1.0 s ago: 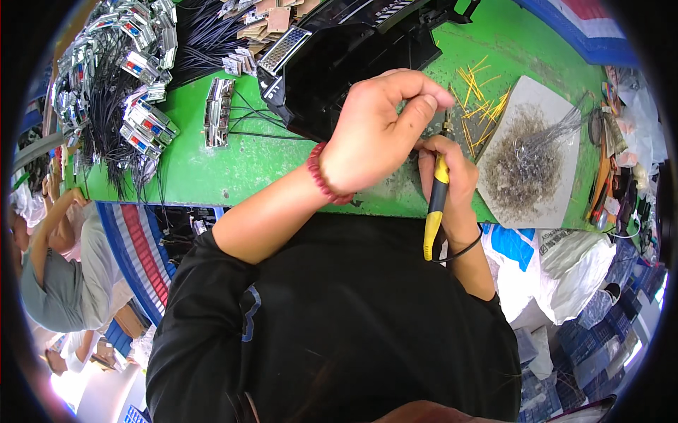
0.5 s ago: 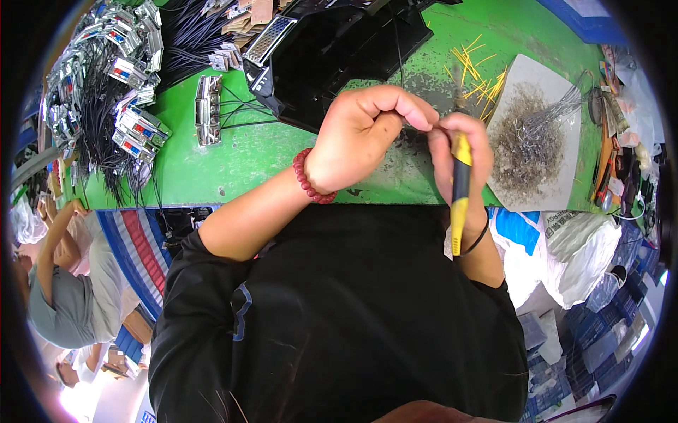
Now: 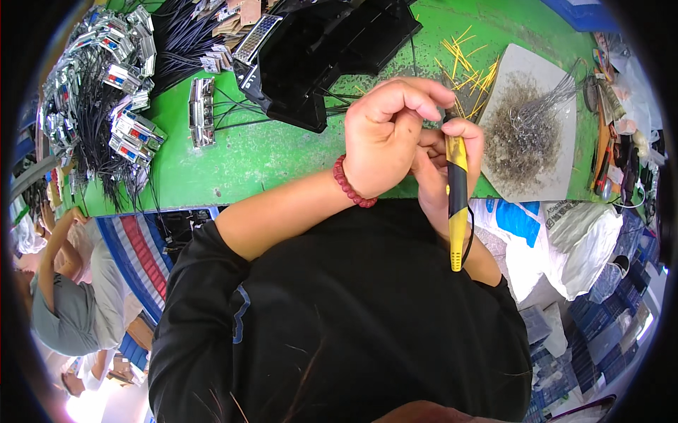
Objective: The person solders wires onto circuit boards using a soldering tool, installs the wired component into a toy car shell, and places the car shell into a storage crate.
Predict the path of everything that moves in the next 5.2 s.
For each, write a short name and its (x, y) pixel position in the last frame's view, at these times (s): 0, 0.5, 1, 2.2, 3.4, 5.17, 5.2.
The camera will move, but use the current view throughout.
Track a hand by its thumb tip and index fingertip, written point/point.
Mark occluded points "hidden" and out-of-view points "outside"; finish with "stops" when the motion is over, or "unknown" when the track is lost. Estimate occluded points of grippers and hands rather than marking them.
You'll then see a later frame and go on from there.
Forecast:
yellow and black soldering iron: (456, 174) (460, 171) (478, 154) (478, 160) (470, 179) (466, 166) (462, 163)
left hand: (421, 105)/(429, 111) (421, 108)/(433, 114) (410, 126)/(408, 122) (400, 121)/(401, 116) unknown
right hand: (406, 151)/(446, 126) (415, 144)/(451, 119) (432, 134)/(467, 107) (451, 132)/(469, 109) (442, 164)/(458, 153) (430, 146)/(442, 121) (426, 139)/(435, 117)

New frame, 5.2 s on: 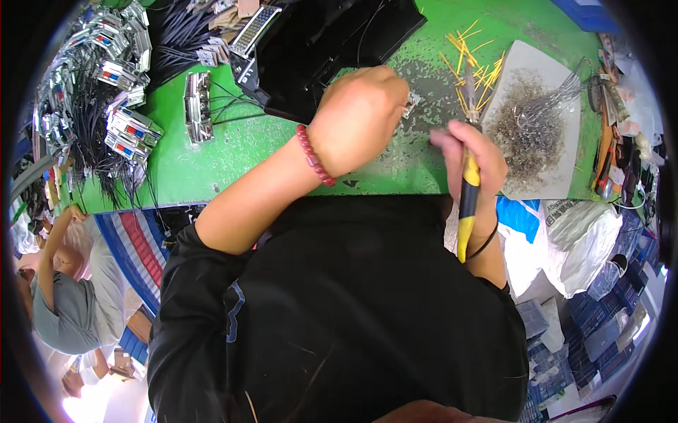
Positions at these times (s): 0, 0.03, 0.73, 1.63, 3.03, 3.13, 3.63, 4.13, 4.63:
yellow and black soldering iron: (470, 167) (466, 164) (563, 140) (507, 205) (528, 47) (509, 50) (475, 112) (447, 121) (383, 128)
black toy car shell: (318, 51) (318, 51) (318, 51) (432, 46) (132, 249) (159, 261) (155, 197) (175, 194) hidden
chrome toy car bumper with wires: (198, 107) (198, 107) (198, 107) outside (177, 283) (196, 276) (186, 191) (202, 196) hidden
small circuit board with wires: (409, 104) (409, 105) (454, 50) (468, 121) (86, 242) (122, 260) hidden hidden hidden
left hand: (397, 104)/(397, 99) (396, 103)/(396, 98) (368, 86)/(387, 50) (424, 13)/(448, 17) (136, 277)/(135, 271) (162, 276)/(163, 274) (166, 209)/(170, 214) (179, 207)/(184, 211) (158, 117)/(148, 109)
right hand: (434, 145)/(447, 121) (430, 138)/(441, 116) (455, 61)/(545, 22) (495, 147)/(514, 157) (513, 5)/outside (498, 18)/outside (455, 86)/(444, 49) (415, 94)/(417, 60) (347, 116)/(348, 91)

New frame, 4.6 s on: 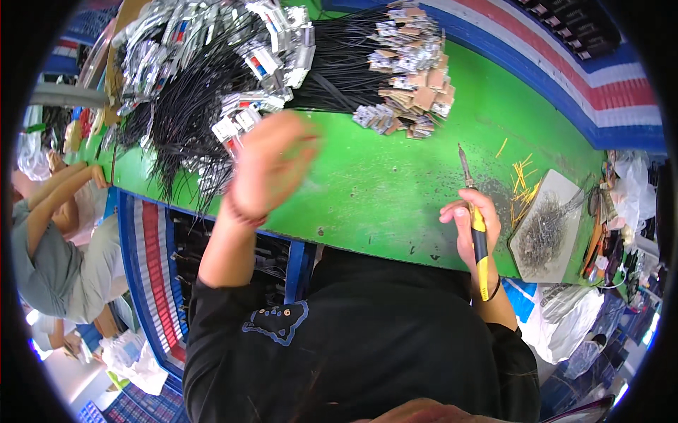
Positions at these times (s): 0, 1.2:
left hand: (303, 143)/(303, 131) (394, 192)/(400, 188)
right hand: (456, 209)/(459, 191) (465, 215)/(477, 201)

